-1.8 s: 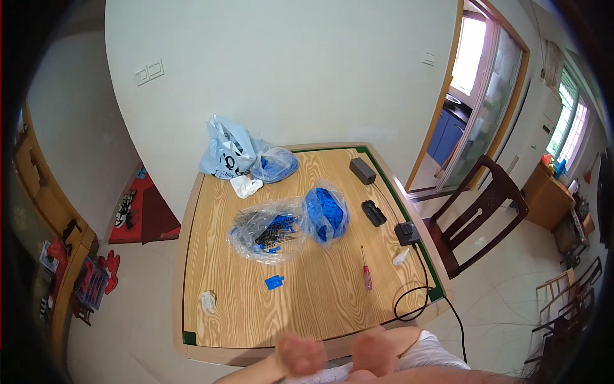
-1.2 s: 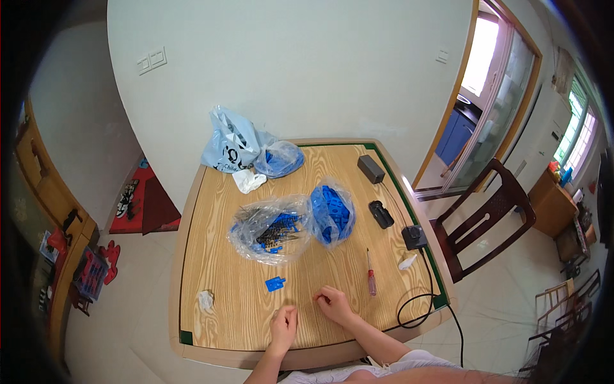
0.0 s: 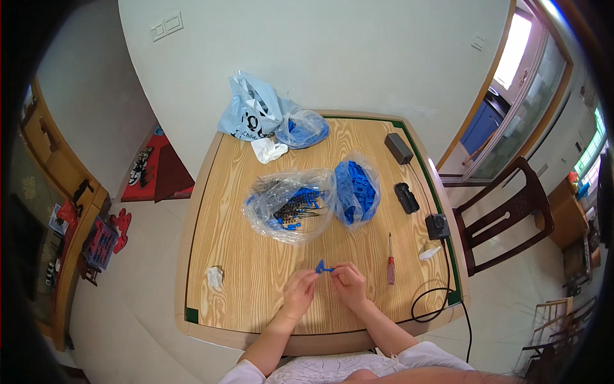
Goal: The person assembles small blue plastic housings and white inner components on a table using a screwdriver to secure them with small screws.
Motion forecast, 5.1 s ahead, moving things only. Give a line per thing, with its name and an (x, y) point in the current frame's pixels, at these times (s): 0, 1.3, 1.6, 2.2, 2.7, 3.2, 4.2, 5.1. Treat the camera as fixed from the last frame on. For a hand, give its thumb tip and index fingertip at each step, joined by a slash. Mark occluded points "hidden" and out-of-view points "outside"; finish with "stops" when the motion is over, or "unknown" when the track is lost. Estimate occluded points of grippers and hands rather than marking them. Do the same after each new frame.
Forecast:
blue square plate with hole: hidden hidden hidden (345, 213) (319, 269) (305, 278) (330, 304) (330, 304)
small white glue bottle: (428, 253) (428, 253) (428, 253) (428, 253) (428, 253) (428, 253) (338, 285) (328, 291)
small white bottle cap: (437, 248) (437, 248) (437, 248) (437, 248) (437, 248) (437, 248) hidden (337, 292)
left hand: (312, 277)/(313, 271) (306, 273)/(309, 269) (306, 275)/(310, 270) (306, 269)/(307, 263) (310, 272)/(314, 270) (297, 279)/(299, 281) (334, 293)/(330, 277) (336, 292)/(329, 284)
right hand: (333, 274)/(334, 270) (348, 237)/(348, 232) (349, 217)/(346, 214) (348, 215)/(349, 208) (327, 271)/(323, 264) (411, 272)/(424, 262) (331, 287)/(337, 279) (336, 284)/(344, 281)

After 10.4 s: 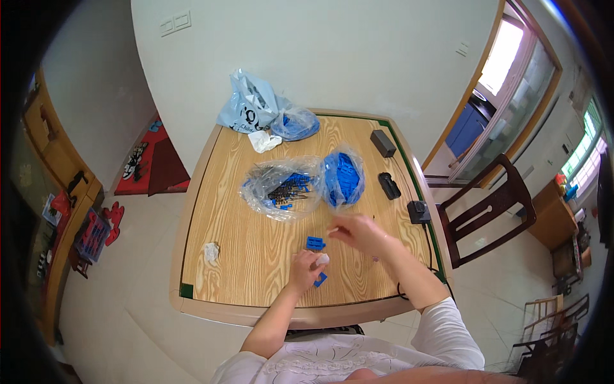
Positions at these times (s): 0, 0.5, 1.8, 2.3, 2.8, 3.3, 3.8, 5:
blue plastic housing with stem: (316, 244) (316, 244) (311, 236) (310, 248) (300, 250) stops
blue square plate with hole: (319, 279) (319, 279) (319, 279) (319, 279) (319, 278) (321, 262) (327, 262) (302, 255)
small white glue bottle: (322, 259) (320, 261) (326, 243) (326, 238) (343, 253) (336, 261) (346, 253) (326, 243)
small white bottle cap: (333, 230) (395, 216) (387, 225) stops
left hand: (326, 266)/(323, 259) (324, 267)/(320, 259) (314, 247)/(310, 234) (308, 257)/(304, 239) (316, 280)/(309, 269) (322, 281)/(317, 271) (321, 257)/(320, 246) (293, 250)/(301, 247)
right hand: (334, 235)/(336, 231) (389, 222)/(391, 219) (322, 250)/(324, 241) (322, 247)/(324, 237) (338, 260)/(341, 252) (333, 267)/(336, 258) (340, 262)/(344, 253) (323, 252)/(326, 240)

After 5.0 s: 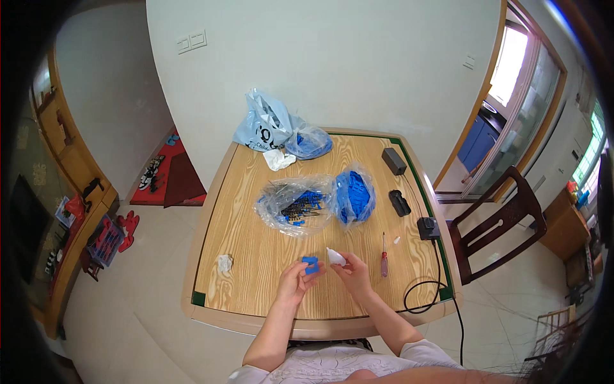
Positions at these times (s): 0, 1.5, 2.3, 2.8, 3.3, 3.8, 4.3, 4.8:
blue square plate with hole: (312, 268) (294, 265) (302, 266) (304, 266) (303, 266) (307, 271) stops
small white glue bottle: (336, 257) (316, 257) (318, 260) stops
left hand: (304, 263)/(312, 261) (287, 268)/(298, 264) (294, 268)/(306, 263) (297, 269)/(306, 264) (295, 270)/(305, 263) (299, 273)/(308, 269) stops
right hand: (333, 266)/(336, 255) (316, 266)/(316, 255) (326, 265)/(323, 255) (326, 265)/(323, 255) (326, 267)/(322, 257) (326, 269)/(323, 259) (329, 265)/(326, 256) (329, 264)/(326, 256)

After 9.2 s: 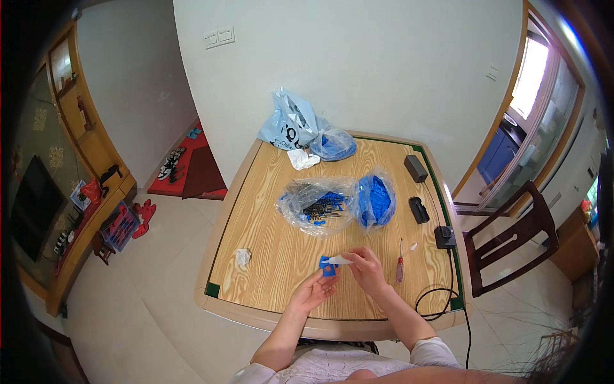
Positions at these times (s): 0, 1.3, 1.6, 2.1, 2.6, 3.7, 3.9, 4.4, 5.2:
blue square plate with hole: (328, 270) (328, 270) (328, 269) (325, 267) hidden (322, 267) (321, 267) (322, 267) (315, 260)

